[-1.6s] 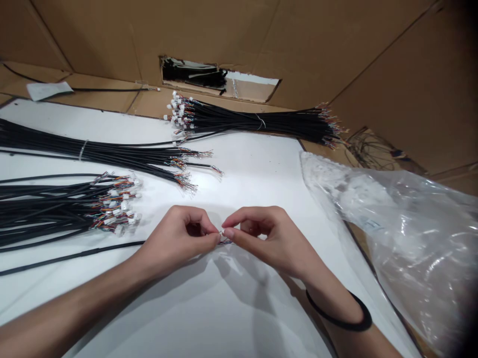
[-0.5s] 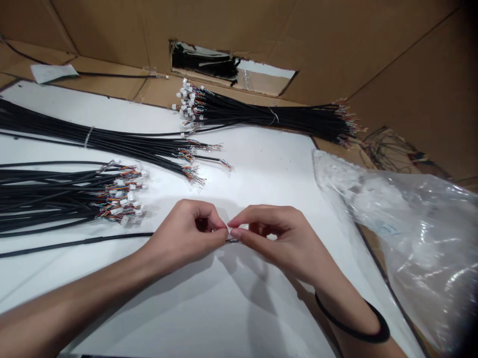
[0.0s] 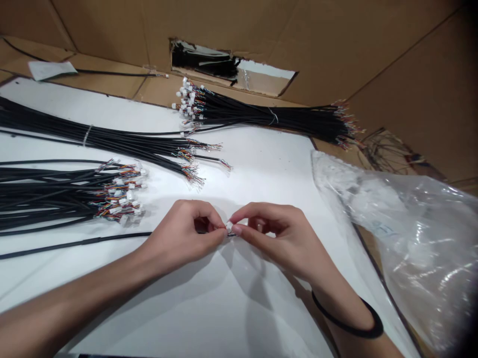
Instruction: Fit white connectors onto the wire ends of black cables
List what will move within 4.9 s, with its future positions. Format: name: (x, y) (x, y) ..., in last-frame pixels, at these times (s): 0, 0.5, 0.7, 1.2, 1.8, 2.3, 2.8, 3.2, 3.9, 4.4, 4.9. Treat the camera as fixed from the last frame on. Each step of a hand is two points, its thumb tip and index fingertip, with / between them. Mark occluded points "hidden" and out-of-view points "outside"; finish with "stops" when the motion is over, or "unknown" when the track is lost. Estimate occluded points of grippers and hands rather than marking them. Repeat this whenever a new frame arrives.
black cable with colored wire ends: (108, 238) (107, 239) (108, 239) (106, 239) (106, 239) (104, 240) (89, 247) (79, 251) (85, 254) (99, 246) (105, 245)
small white connector: (229, 228) (226, 228) (225, 227) (225, 227) (225, 227) (232, 218) (233, 216) (231, 219) (236, 219) (233, 222) (232, 220)
left hand: (227, 232)/(225, 239) (226, 230)/(220, 238) (225, 231)/(219, 238) (224, 230)/(218, 238) (225, 229)/(216, 238) (225, 229)/(225, 230) (227, 216)/(224, 218) (228, 223)/(222, 218) (234, 227)/(228, 232) (228, 225)/(226, 235) (232, 223)/(226, 235)
right hand: (230, 224)/(229, 226) (231, 227)/(226, 233) (232, 227)/(225, 231) (235, 225)/(225, 230) (221, 230)/(225, 228) (231, 215)/(230, 212) (235, 214)/(231, 211) (233, 218)/(229, 214) (238, 217)/(234, 215) (234, 219)/(232, 216) (232, 218)/(231, 217)

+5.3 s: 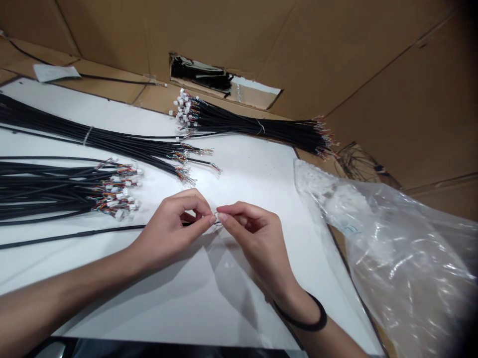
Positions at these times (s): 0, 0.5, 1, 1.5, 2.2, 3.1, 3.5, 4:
left hand: (217, 215)/(213, 226) (218, 217)/(213, 225) (212, 227)/(217, 219) (219, 225)/(215, 228) (215, 220)/(218, 224) (213, 223)/(212, 232) (210, 220)/(210, 234) (208, 222)/(208, 238)

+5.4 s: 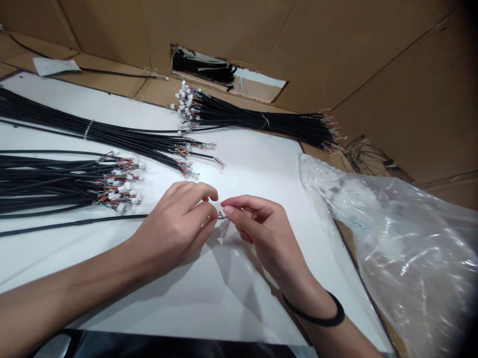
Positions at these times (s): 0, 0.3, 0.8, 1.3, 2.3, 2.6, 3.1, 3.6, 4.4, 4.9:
black cable with colored wire ends: (105, 219) (104, 219) (104, 220) (86, 230) (77, 233) (80, 232) (80, 232) (80, 231) (82, 232) (84, 231)
small white connector: (222, 212) (218, 214) (222, 210) (225, 210) (230, 217) (230, 214) (233, 213) (230, 220) stops
left hand: (213, 214)/(213, 220) (214, 214)/(215, 220) (214, 217)/(217, 216) (223, 217)/(221, 208) (220, 224)/(227, 221) (223, 225)/(225, 219) (220, 216)/(219, 214) (223, 225)/(224, 226) stops
right hand: (222, 207)/(219, 208) (218, 213)/(215, 211) (221, 208)/(219, 209) (223, 205)/(222, 203) (230, 213)/(222, 203) (230, 210)/(224, 201) (234, 216)/(232, 215) (230, 222)/(225, 218) (223, 212)/(224, 211) (221, 214)/(218, 215)

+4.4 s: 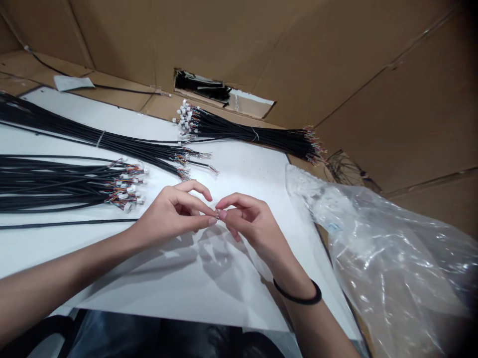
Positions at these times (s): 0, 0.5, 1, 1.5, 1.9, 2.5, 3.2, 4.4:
black cable with colored wire ends: (103, 221) (105, 221) (105, 217) (107, 216) (108, 221) (109, 219) (107, 211) (21, 247)
small white connector: (220, 214) (218, 215) (216, 219) (216, 223) (217, 225) (215, 213) (213, 211) (212, 198)
left hand: (214, 221)/(217, 222) (215, 220)/(216, 220) (207, 228)/(212, 232) (208, 226)/(211, 231) (210, 225)/(213, 230) (212, 219)/(211, 225) (204, 217)/(204, 223) (207, 209)/(208, 215)
right hand: (215, 211)/(216, 210) (213, 212)/(211, 213) (212, 215)/(210, 214) (213, 223)/(213, 211) (214, 227)/(216, 210) (214, 213)/(217, 208) (214, 213)/(213, 207) (209, 201)/(209, 196)

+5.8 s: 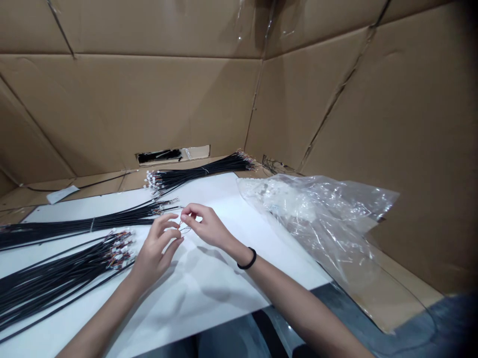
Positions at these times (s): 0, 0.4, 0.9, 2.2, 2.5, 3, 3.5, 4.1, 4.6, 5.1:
black cable with colored wire ends: (90, 289) (83, 297) (76, 303) (21, 335) (18, 342) (22, 341) (44, 333) (66, 298) (108, 270) (113, 271)
small white connector: (183, 219) (178, 223) (178, 225) (148, 222) (152, 218) (167, 219) (170, 229) (177, 227) (183, 227) (181, 227)
left hand: (178, 237)/(181, 240) (182, 240)/(177, 245) (174, 237)/(171, 243) (162, 231)/(162, 235) (158, 233)/(157, 241) (163, 232)/(162, 235) (178, 239)/(174, 243) (176, 238)/(178, 238) (183, 238)/(181, 241) (183, 242)/(183, 245)
right hand: (181, 215)/(182, 221) (178, 225)/(176, 228) (178, 226)/(176, 230) (150, 221)/(136, 220) (149, 219)/(141, 198) (161, 219)/(162, 216) (167, 232)/(170, 234) (173, 223)/(174, 219) (180, 221)/(181, 219) (182, 225)/(182, 222)

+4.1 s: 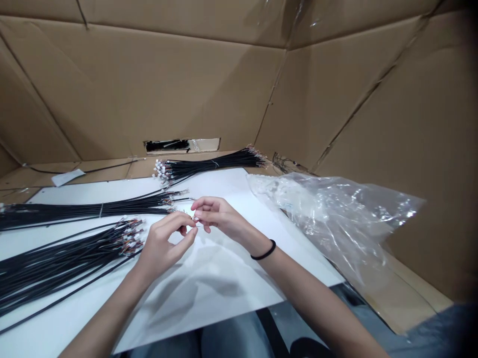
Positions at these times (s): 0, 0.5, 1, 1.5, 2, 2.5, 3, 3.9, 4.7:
black cable with colored wire ends: (86, 284) (129, 259) (134, 260) (137, 255) (135, 255) (121, 275) (124, 272) (137, 254) (136, 259)
small white connector: (196, 219) (202, 219) (202, 219) (205, 218) (202, 219) (201, 226) (199, 223) (199, 220) (199, 228)
left hand: (194, 230)/(197, 230) (202, 231)/(200, 233) (201, 234)/(202, 238) (200, 233)/(204, 229) (197, 230)/(198, 231) (199, 237)/(195, 239) (201, 239)/(202, 241) (196, 229)/(198, 232) (200, 237)/(196, 246)
right hand: (193, 214)/(191, 211) (200, 213)/(199, 211) (203, 217)/(202, 213) (202, 212)/(203, 211) (200, 213)/(199, 213) (199, 220)/(199, 219) (198, 217)/(197, 219) (196, 215)/(201, 225) (198, 221)/(201, 229)

